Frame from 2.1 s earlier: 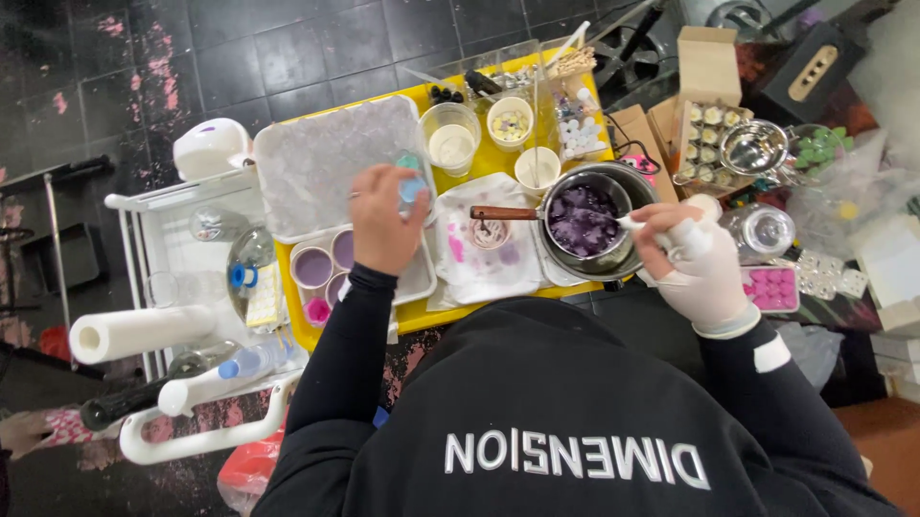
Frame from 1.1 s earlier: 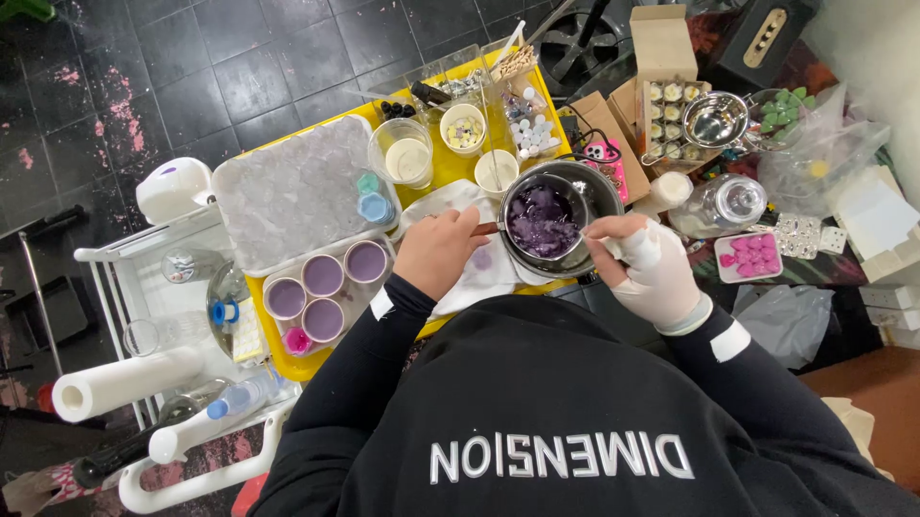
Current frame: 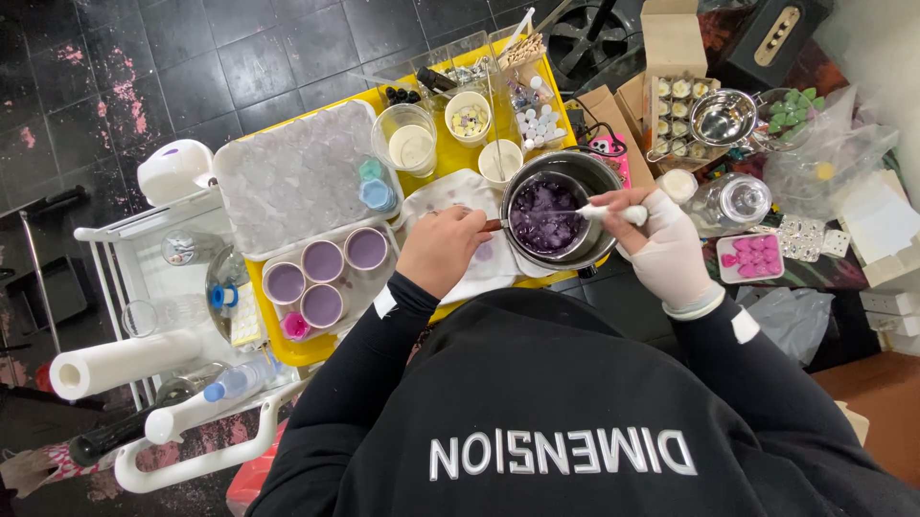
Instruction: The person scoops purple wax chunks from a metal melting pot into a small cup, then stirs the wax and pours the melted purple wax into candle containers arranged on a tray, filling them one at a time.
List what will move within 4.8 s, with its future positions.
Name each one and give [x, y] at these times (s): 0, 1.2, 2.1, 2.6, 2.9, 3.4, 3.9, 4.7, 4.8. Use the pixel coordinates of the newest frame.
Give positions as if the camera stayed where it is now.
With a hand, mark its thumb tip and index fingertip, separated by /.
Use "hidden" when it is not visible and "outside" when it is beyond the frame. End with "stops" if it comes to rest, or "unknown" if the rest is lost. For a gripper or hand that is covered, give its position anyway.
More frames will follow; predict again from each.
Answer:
white-handled metal stirring spoon: [581, 211] [601, 202] [608, 228] [618, 236] [600, 213] [596, 233] [595, 204] [599, 236] [581, 244]
right hand: [607, 217]/[612, 210] [631, 203]/[649, 196] [640, 254]/[662, 256] [656, 260]/[680, 260] [625, 224]/[648, 212] [599, 240]/[610, 229] [603, 215]/[616, 208] [602, 241]/[608, 230] [582, 253]/[589, 242]

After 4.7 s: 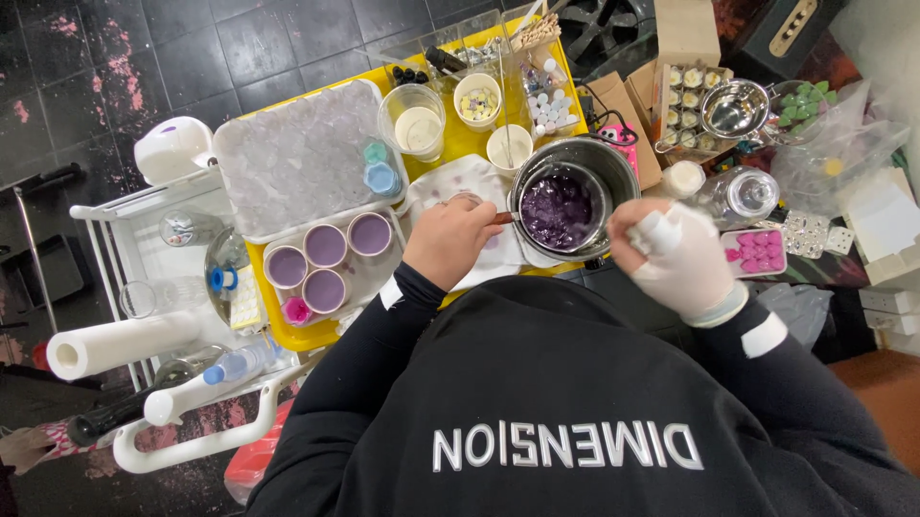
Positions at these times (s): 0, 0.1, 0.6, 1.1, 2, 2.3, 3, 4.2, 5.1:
white-handled metal stirring spoon: [609, 230] [592, 238] [593, 240] [591, 251] [587, 229] [620, 212] [594, 224] [584, 236] [614, 210]
right hand: [612, 235]/[619, 224] [592, 246]/[600, 236] [599, 250]/[603, 244] [595, 261]/[597, 245] [598, 242]/[596, 235] [624, 233]/[637, 223] [598, 241]/[605, 230] [589, 255]/[594, 245] [627, 211]/[639, 202]

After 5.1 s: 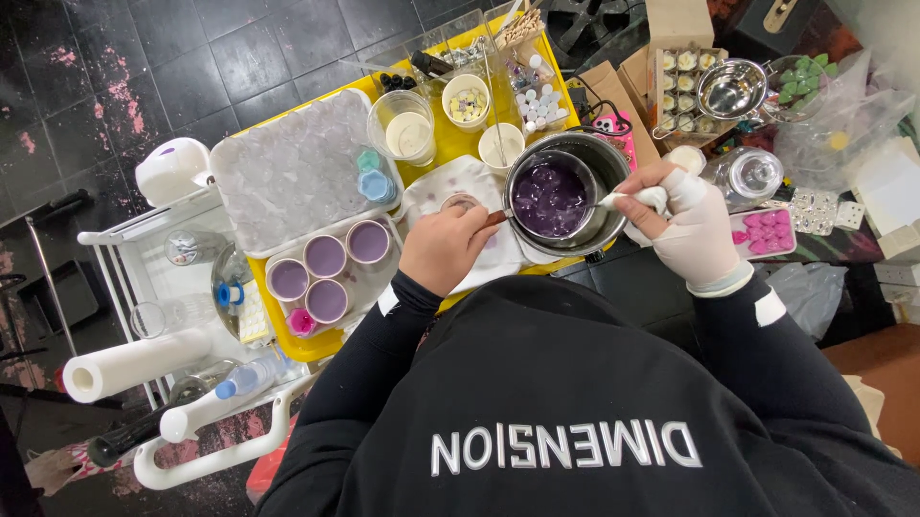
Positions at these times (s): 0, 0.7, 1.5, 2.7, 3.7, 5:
small metal saucepan with wooden handle: [552, 197] [554, 191] [531, 198] [448, 238] [406, 263] [446, 244]
white-handled metal stirring spoon: [604, 203] [614, 182] [578, 179] [475, 218] [388, 253] [448, 259]
left hand: [495, 228]/[482, 226] [494, 228]/[485, 218] [467, 236]/[456, 222] [370, 305]/[360, 286] [335, 339]/[322, 323] [403, 293]/[393, 287]
right hand: [616, 203]/[628, 192] [646, 185]/[659, 165] [619, 168]/[625, 130] [506, 192]/[485, 141] [405, 251]/[394, 227] [464, 275]/[447, 266]

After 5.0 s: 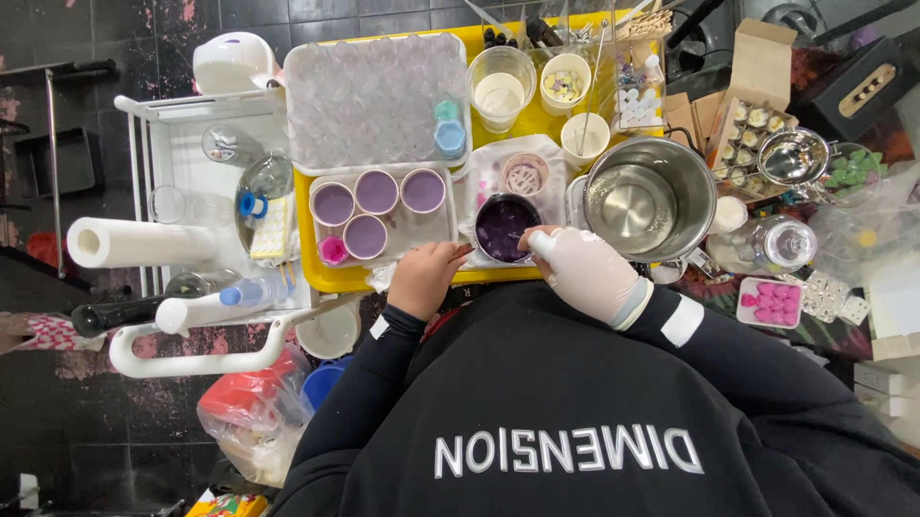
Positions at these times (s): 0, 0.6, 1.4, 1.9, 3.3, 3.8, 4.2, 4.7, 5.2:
small metal saucepan with wooden handle: [506, 228] [559, 234] stops
white-handled metal stirring spoon: [532, 240] [565, 247] [582, 233] [585, 235] [579, 241] [576, 250] [574, 266] stops
white paper cup: [499, 96] [541, 106] [531, 96] [545, 95] [545, 93] [555, 73] [606, 125] [684, 207] [671, 209]
left hand: [462, 260]/[455, 251] [553, 138]/[549, 113] [530, 120]/[530, 119] [562, 128]/[549, 110] [573, 140]/[555, 116] [581, 111]/[571, 97] [611, 151]/[623, 136] [695, 198]/[693, 189] [684, 200]/[678, 197]
right hand: [542, 261]/[528, 247] [569, 266]/[561, 251] [582, 256]/[571, 241] [584, 256]/[574, 242] [587, 268]/[573, 248] [591, 279]/[575, 260] [596, 301]/[577, 277] [587, 298]/[573, 277] [588, 297]/[573, 277]

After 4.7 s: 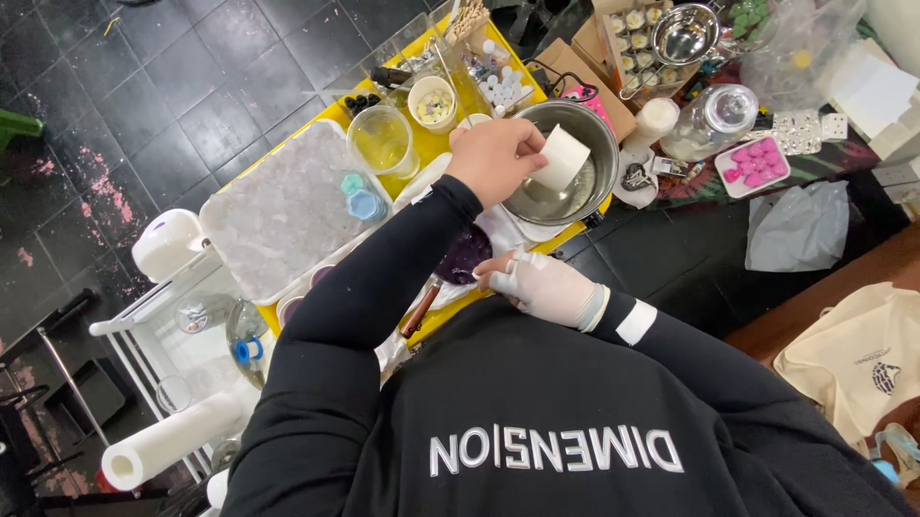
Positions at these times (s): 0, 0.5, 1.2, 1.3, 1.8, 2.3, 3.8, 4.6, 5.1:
white paper cup: [559, 158] [554, 163] [546, 159] [548, 154] [551, 151] [489, 136] [378, 107] [386, 116] [381, 109]
left hand: [542, 161]/[537, 153] [541, 163]/[535, 163] [539, 167]/[536, 162] [540, 166]/[537, 161] [537, 174]/[530, 176] [478, 165]/[474, 165] [353, 122]/[357, 118] [359, 133]/[363, 127] [366, 131]/[358, 130]

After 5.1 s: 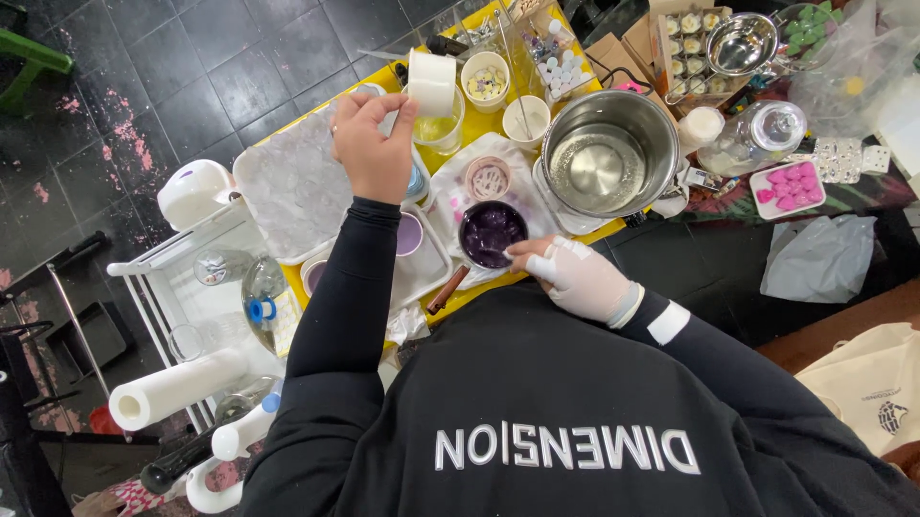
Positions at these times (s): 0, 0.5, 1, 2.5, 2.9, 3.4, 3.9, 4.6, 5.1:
white paper cup: [431, 83] [593, 140] [594, 174] [594, 153] [579, 142] [570, 128] [516, 111] [437, 99] [426, 96]
left hand: [412, 105]/[404, 103] [563, 148]/[554, 137] [583, 169]/[576, 167] [583, 172]/[581, 172] [553, 168]/[561, 171] [544, 159]/[547, 162] [498, 143]/[502, 143] [426, 120]/[419, 118] [399, 111]/[401, 105]

